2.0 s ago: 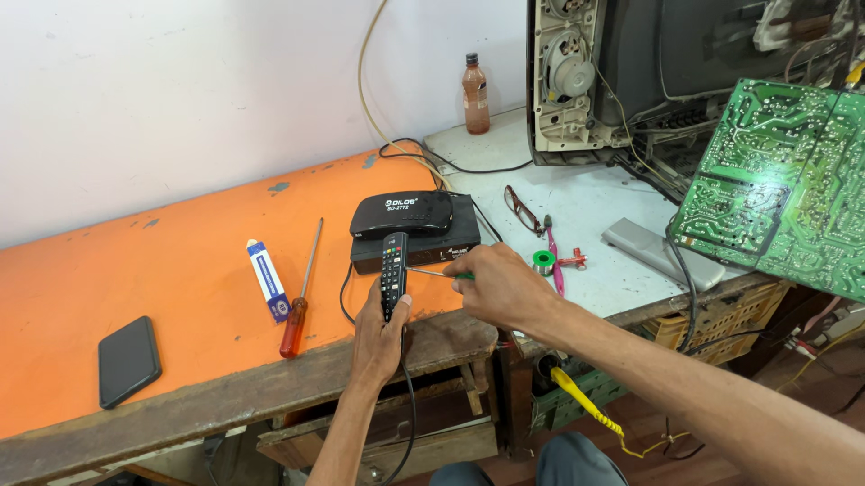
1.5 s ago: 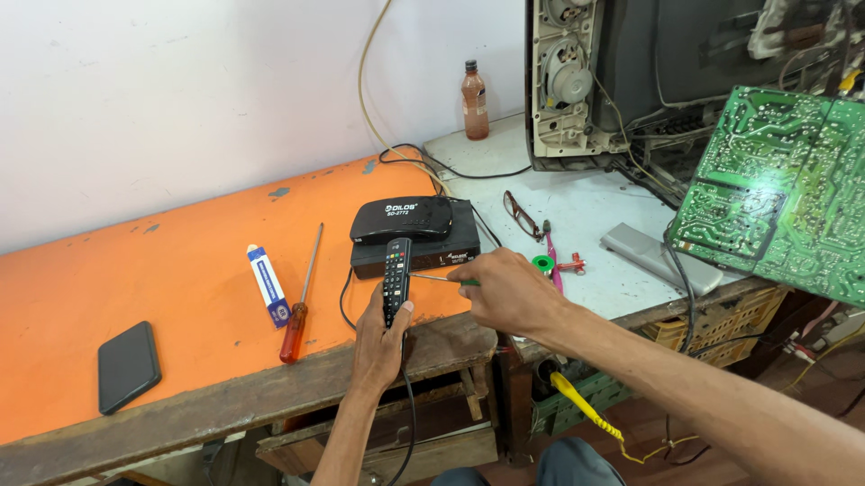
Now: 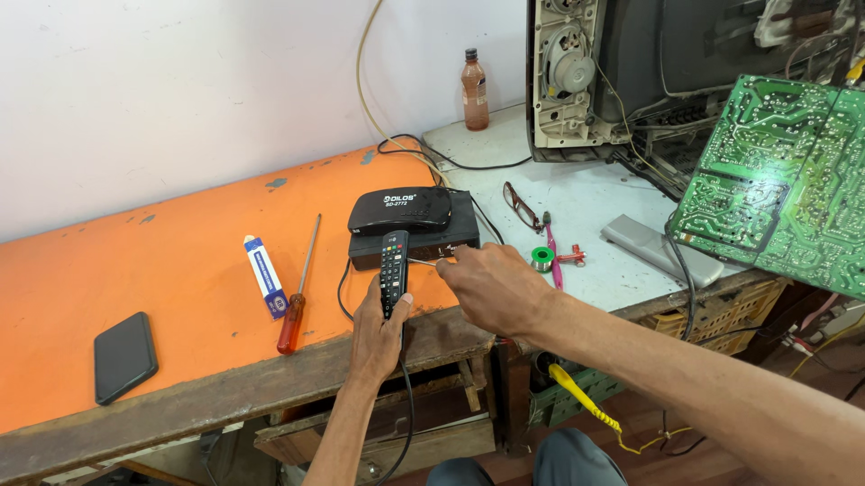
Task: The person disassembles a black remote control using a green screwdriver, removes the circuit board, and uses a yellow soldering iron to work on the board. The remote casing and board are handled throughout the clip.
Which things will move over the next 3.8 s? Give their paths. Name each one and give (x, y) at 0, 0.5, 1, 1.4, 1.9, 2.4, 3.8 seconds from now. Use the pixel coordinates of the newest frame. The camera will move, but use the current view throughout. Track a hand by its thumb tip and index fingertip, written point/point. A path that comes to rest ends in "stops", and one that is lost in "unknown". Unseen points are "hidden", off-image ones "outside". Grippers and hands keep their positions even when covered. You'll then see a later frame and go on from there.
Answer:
green-handled screwdriver: (443, 265) (445, 258) (455, 254) (458, 254) (459, 257) (456, 257) hidden
left hand: (408, 295)/(400, 283) (408, 296)/(401, 287) (411, 298)/(400, 282) (411, 299)/(402, 285) (412, 299)/(405, 286) (410, 299)/(406, 288) (388, 294)/(385, 267)
right hand: (469, 284)/(449, 267) (467, 274)/(447, 257) (457, 262)/(451, 250) (465, 264)/(452, 256) (471, 266)/(457, 256) (486, 280)/(460, 259) (384, 281)/(379, 270)

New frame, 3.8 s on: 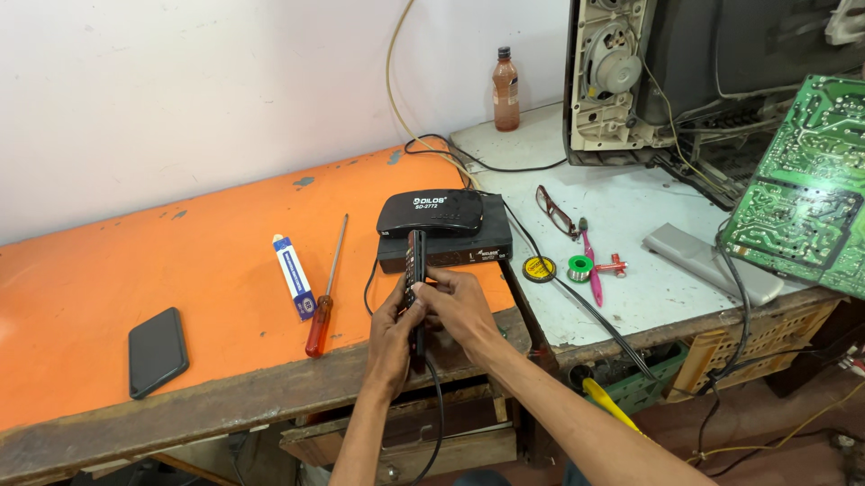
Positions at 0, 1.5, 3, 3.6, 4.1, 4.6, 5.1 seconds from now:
black remote control body: (415, 281) (386, 283) (388, 286) (393, 291) (394, 287) (379, 299) (387, 302)
left hand: (422, 300)/(419, 271) (387, 291)/(401, 278) (397, 299)/(401, 286) (399, 297)/(395, 284) (389, 296)/(387, 275) (400, 298)/(375, 277) (401, 306)/(358, 273)
right hand: (419, 287)/(412, 274) (401, 317)/(409, 278) (406, 323)/(414, 294) (406, 329)/(410, 287) (418, 330)/(421, 281) (422, 329)/(414, 304) (415, 314)/(411, 297)

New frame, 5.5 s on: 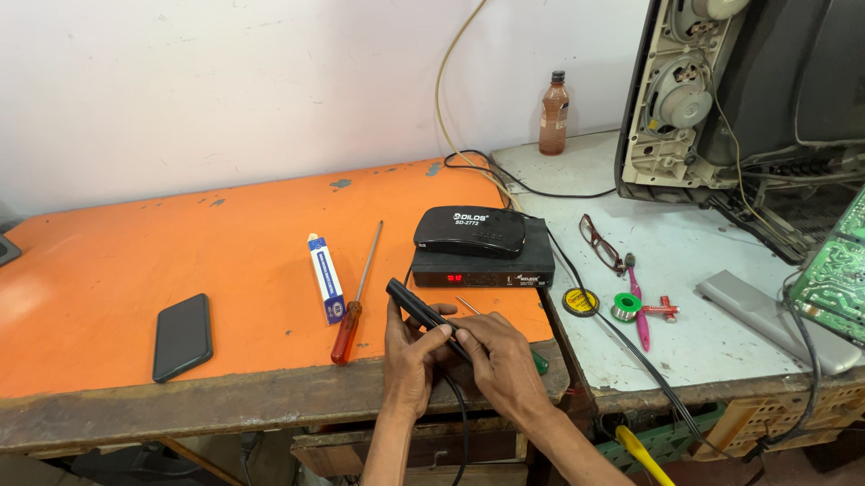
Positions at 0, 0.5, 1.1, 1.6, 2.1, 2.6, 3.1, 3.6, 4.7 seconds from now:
green-handled screwdriver: (532, 356) (532, 356) (532, 356) (532, 356) (532, 356) (491, 298) (475, 296) (460, 288) (461, 268)
left hand: (447, 328)/(418, 286) (439, 332)/(422, 294) (434, 312)/(386, 277) (439, 315)/(402, 276) (429, 303)/(380, 272) (438, 311)/(393, 266) (436, 313)/(396, 267) (438, 313)/(401, 263) (439, 312)/(405, 265)
right hand: (460, 333)/(450, 322) (458, 338)/(448, 318) (458, 327)/(448, 304) (459, 331)/(447, 305) (501, 324)/(507, 297) (499, 302)/(492, 286) (480, 294)/(478, 282) (471, 287)/(470, 280) (485, 262)/(483, 257)

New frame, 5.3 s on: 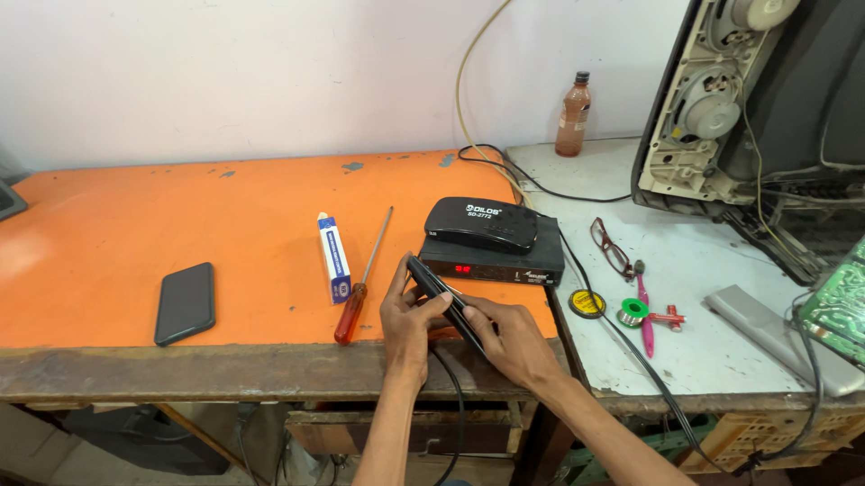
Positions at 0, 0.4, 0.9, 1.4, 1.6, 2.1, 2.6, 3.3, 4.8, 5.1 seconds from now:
black remote control body: (447, 302) (442, 325) (414, 327) (430, 301) (433, 301) (456, 280) (431, 296) (409, 304) (417, 288) (417, 288)
black remote front casing with keypad: hidden (451, 296) (477, 289) stops
narrow green and brown remote circuit board: hidden hidden (428, 320) (435, 295) (436, 292) (467, 290) (457, 290) (484, 288) (504, 309) (506, 309)
left hand: (448, 298)/(412, 256) (432, 301)/(430, 269) (412, 301)/(417, 260) (430, 296)/(399, 251) (435, 298)/(401, 249) (472, 282)/(434, 228) (445, 283)/(399, 238) (403, 285)/(367, 265) (484, 341)/(458, 264) (484, 341)/(464, 270)
right hand: (471, 309)/(462, 294) (466, 316)/(465, 310) (479, 302)/(484, 287) (446, 338)/(457, 308) (450, 337)/(459, 306) (460, 335)/(471, 280) (477, 317)/(472, 281) (496, 306)/(490, 293) (532, 318)/(540, 271) (534, 319)/(542, 268)

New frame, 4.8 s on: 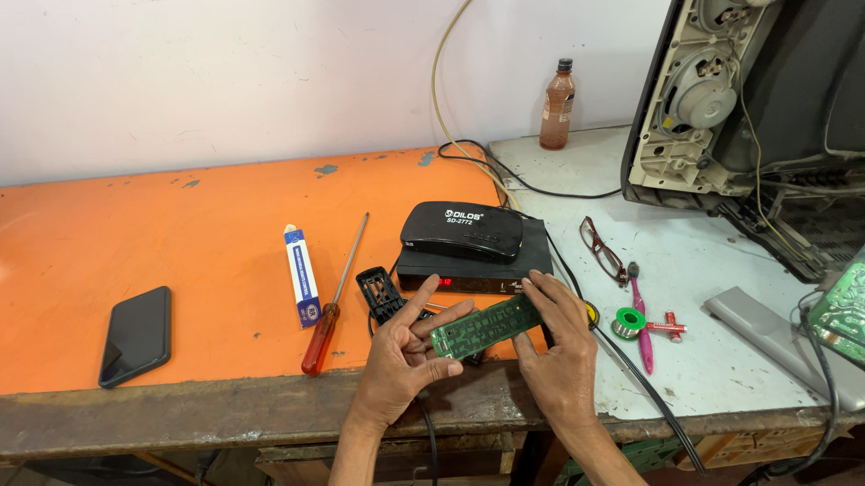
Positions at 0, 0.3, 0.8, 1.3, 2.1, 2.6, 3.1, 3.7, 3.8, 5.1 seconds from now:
narrow green and brown remote circuit board: (487, 327) (488, 327) (490, 317) (486, 333) (483, 334) (481, 338) (483, 337) (482, 337) (482, 337) (502, 315)
left hand: (465, 366)/(435, 278) (464, 365)/(441, 285) (457, 339)/(469, 327) (477, 376)/(475, 373) (469, 356)/(474, 371) (460, 351)/(476, 367) (461, 353)/(479, 365) (461, 351)/(481, 363) (461, 352)/(480, 364) (403, 382)/(432, 276)
right hand: (517, 334)/(524, 282) (520, 335)/(526, 279) (492, 309)/(520, 268) (490, 320)/(506, 278) (486, 314)/(498, 280) (484, 315)/(496, 284) (484, 316)/(495, 282) (484, 316)/(493, 285) (483, 316)/(494, 285) (516, 294)/(526, 273)

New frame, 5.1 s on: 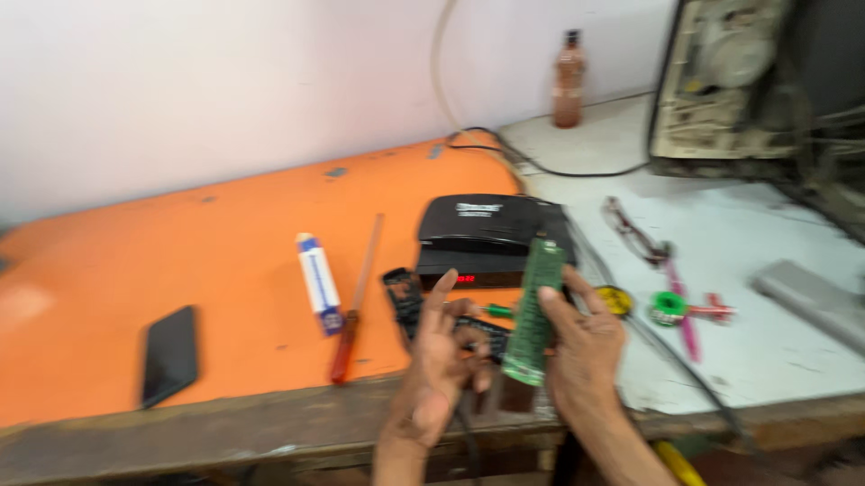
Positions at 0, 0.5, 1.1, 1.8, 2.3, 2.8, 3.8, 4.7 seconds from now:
narrow green and brown remote circuit board: (534, 312) (534, 313) (542, 307) (518, 288) (476, 296) (479, 284) (488, 277) (508, 295)
left hand: (431, 399)/(455, 277) (429, 386)/(461, 279) (519, 377)/(503, 324) (512, 356)/(511, 346) (513, 361)/(500, 358) (504, 355)/(500, 353) (511, 359)/(503, 352) (495, 355)/(489, 340)
right hand: (548, 289)/(557, 265) (546, 293)/(558, 270) (555, 290)/(565, 265) (510, 314)/(521, 280) (498, 327)/(500, 314) (490, 340)/(491, 315) (498, 327)/(486, 306) (532, 305)/(491, 289)

